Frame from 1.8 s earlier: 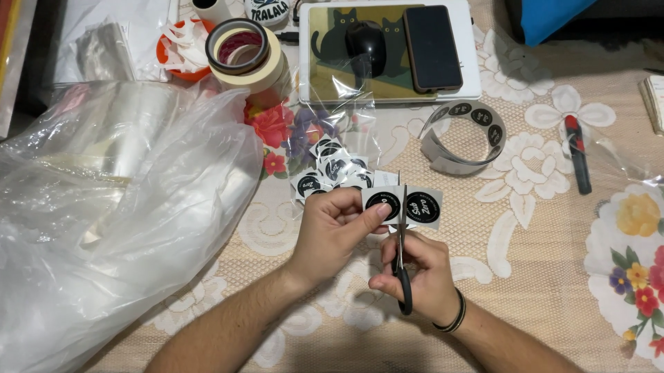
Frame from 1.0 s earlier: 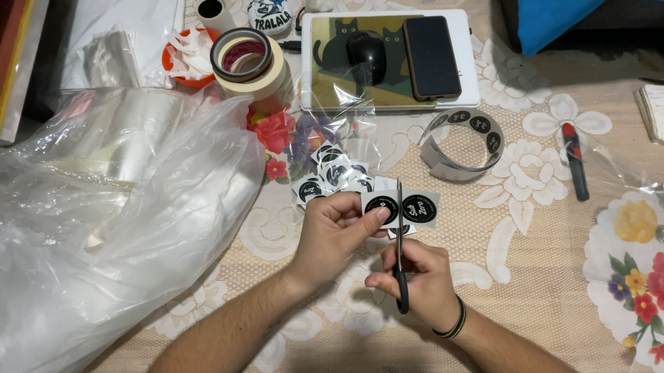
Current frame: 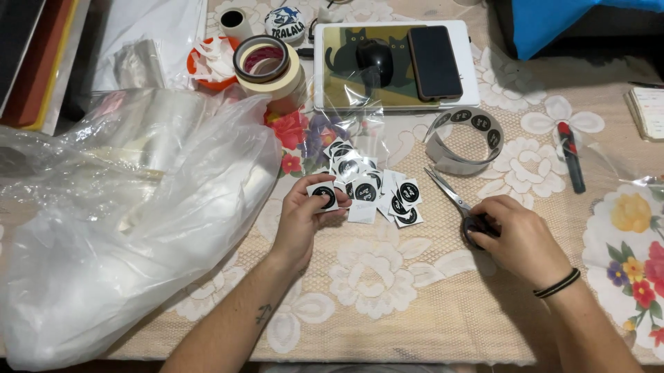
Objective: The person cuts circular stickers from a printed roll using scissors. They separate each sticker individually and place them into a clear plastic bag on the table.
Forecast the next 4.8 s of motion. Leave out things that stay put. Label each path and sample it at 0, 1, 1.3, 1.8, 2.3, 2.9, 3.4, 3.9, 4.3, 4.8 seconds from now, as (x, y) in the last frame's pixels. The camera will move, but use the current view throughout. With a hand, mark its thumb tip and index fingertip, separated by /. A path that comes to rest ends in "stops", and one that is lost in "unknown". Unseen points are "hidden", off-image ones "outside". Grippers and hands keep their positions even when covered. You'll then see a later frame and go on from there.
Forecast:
black-handled scissors: (463, 208) (449, 220) (440, 227) stops
bunch of cut round stickers: (323, 197) (330, 207) (355, 226) (342, 220) (340, 220) (361, 233) (327, 210) (343, 219) stops
left hand: (326, 194)/(332, 179) (330, 198)/(338, 186) (351, 211)/(362, 200) (340, 211)/(350, 199) (337, 208)/(349, 199) (345, 205)/(370, 211) (322, 198)/(328, 187) (324, 193)/(348, 197) (340, 210)/(346, 199) (340, 210)/(347, 198)
right hand: (474, 237)/(472, 213) (410, 198)/(409, 180) (349, 239)/(348, 210) (401, 216)/(409, 199) (414, 223)/(416, 201) (366, 236)/(367, 220) (363, 226)/(367, 205) (343, 239)/(347, 221) (396, 195)/(409, 160) (390, 219)/(397, 186)

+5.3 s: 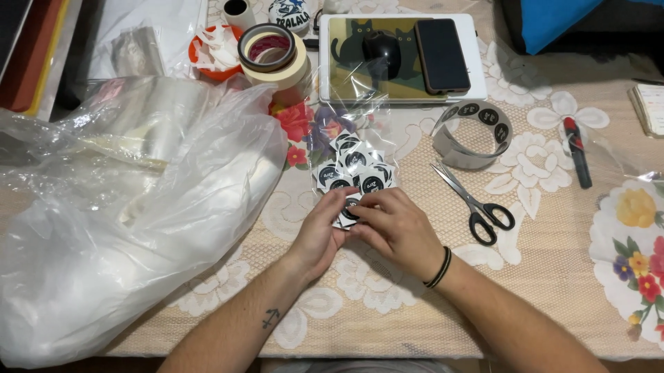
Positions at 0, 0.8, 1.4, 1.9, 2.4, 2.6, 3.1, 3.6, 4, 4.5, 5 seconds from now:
small clear bag of stickers: (352, 139) (356, 150) (357, 151) (362, 153) (401, 173) (404, 167) (415, 171) (416, 164) (383, 154) (355, 140) (367, 138)
bunch of cut round stickers: (351, 210) (407, 102) (414, 97) (442, 80) (482, 143) (457, 144) (422, 158) (411, 151) hidden hidden hidden
left hand: (336, 192)/(353, 189) (345, 86)/(342, 66) (343, 76)/(347, 74) (382, 80)/(365, 81) (439, 157)/(394, 147) (422, 156)/(387, 157) (438, 180)/(380, 168) (439, 178)/(380, 170) (408, 127)/(370, 123) (357, 104)/(348, 82) (394, 112)/(387, 72)
right hand: (354, 226)/(352, 212) (418, 108)/(419, 102) (427, 98)/(428, 92) (461, 82)/(461, 79) (526, 143)/(528, 134) (490, 149)/(494, 139) (451, 157)/(442, 146) (450, 146)/(446, 133) (542, 102)/(548, 92) (472, 163)/(481, 152) (490, 152)/(492, 142)

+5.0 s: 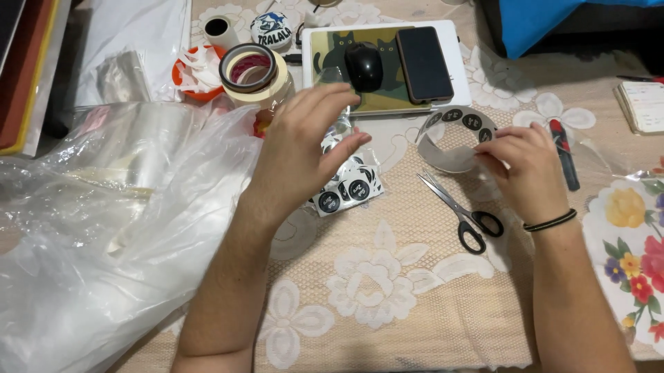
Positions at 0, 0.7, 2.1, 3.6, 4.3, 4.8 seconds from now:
black-handled scissors: (460, 211) hidden (403, 260) (400, 244) (394, 238) (392, 237)
small clear bag of stickers: (347, 161) (326, 152) stops
long strip of round black stickers: (459, 143) (349, 234) (337, 244) (343, 231) (339, 225) (318, 232)
left hand: (369, 137)/(360, 97) (389, 233)/(407, 239) (379, 226)/(381, 234) (383, 209)/(381, 246) (353, 227)/(350, 218) (340, 220)/(342, 220)
right hand: (474, 162)/(476, 152) (415, 225)/(404, 231) (371, 290)/(381, 252) (366, 273)/(388, 270) (363, 266)/(384, 265) (362, 261)/(386, 264)

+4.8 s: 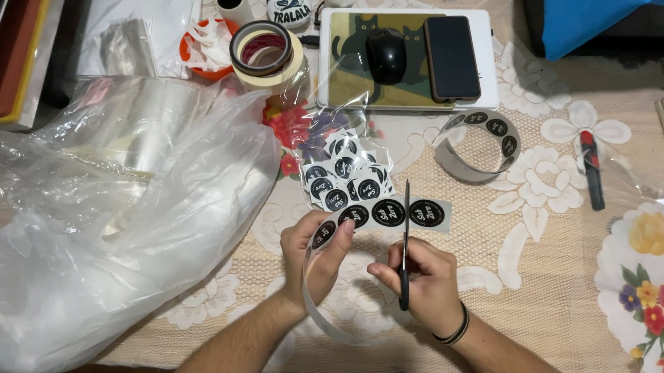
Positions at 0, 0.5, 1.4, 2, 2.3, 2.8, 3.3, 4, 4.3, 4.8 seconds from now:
black-handled scissors: (405, 249) (387, 278) (387, 273) (385, 266) (386, 265) (472, 219) (416, 259) (418, 256) (417, 255) (416, 250)
long strip of round black stickers: (326, 234) (328, 242) (329, 247) (329, 244) (326, 242) (344, 239) (357, 221) (360, 218) stops
left hand: (351, 225)/(351, 224) (360, 233)/(356, 245) (364, 235)/(358, 250) (361, 234)/(351, 234) (359, 229)/(356, 242) (373, 239)/(373, 250) (392, 218)/(369, 239) (395, 216)/(393, 224) stops
right hand: (369, 267)/(394, 272) (355, 294)/(373, 278) (354, 297)/(378, 289) (353, 291)/(378, 291) (354, 292)/(382, 290) (423, 237)/(432, 241) (373, 283)/(387, 246) (376, 282)/(397, 272) (374, 281)/(397, 273) (374, 276)/(400, 272)

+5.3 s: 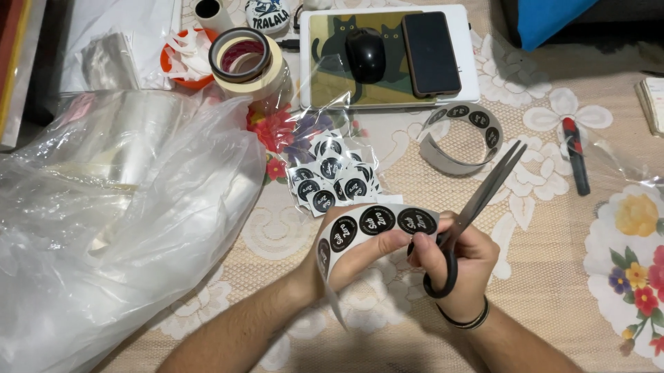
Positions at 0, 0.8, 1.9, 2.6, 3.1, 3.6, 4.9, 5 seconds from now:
black-handled scissors: (464, 220) (410, 250) (409, 246) (407, 242) (408, 240) (471, 217) (406, 248) (405, 247)
long strip of round black stickers: (353, 229) (358, 223) (357, 223) (356, 220) (355, 220) (377, 215) (372, 222) (371, 222)
left hand: (408, 233)/(410, 235) (387, 222)/(386, 229) (388, 220)/(382, 234) (385, 217)/(373, 235) (383, 215)/(365, 237) (409, 232)/(411, 211) (394, 224)/(380, 246) (393, 225)/(377, 245)
right hand: (417, 234)/(419, 243) (374, 279)/(386, 246) (370, 272)/(382, 247) (364, 268)/(382, 247) (365, 263)/(388, 258) (428, 223)/(432, 233) (366, 281)/(385, 265) (366, 281)/(384, 265)

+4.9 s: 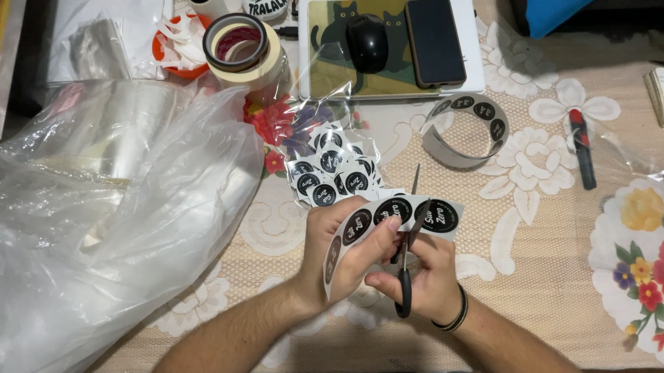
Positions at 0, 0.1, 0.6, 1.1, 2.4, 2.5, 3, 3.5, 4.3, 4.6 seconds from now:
black-handled scissors: (408, 245) (407, 244) (405, 243) (405, 237) (409, 243) (409, 243) (408, 243) (407, 241) (417, 237) (483, 210)
long strip of round black stickers: (373, 219) (373, 219) (373, 217) (355, 220) (393, 211) (393, 211) (393, 210) (391, 210) (375, 212) (416, 203)
left hand: (397, 221)/(382, 243) (396, 222)/(379, 242) (396, 221)/(381, 241) (395, 217)/(382, 243) (393, 213)/(382, 237) (392, 212)/(383, 238) (392, 212)/(383, 240) (393, 212)/(385, 240) (393, 210)/(375, 239) (413, 230)/(410, 196)
right hand: (367, 278)/(386, 261) (367, 279)/(385, 261) (364, 273)/(389, 263) (366, 265)/(393, 264) (367, 267)/(387, 257) (366, 267)/(386, 257) (364, 267)/(386, 259) (362, 268)/(391, 262) (371, 260)/(392, 258) (436, 215)/(442, 221)

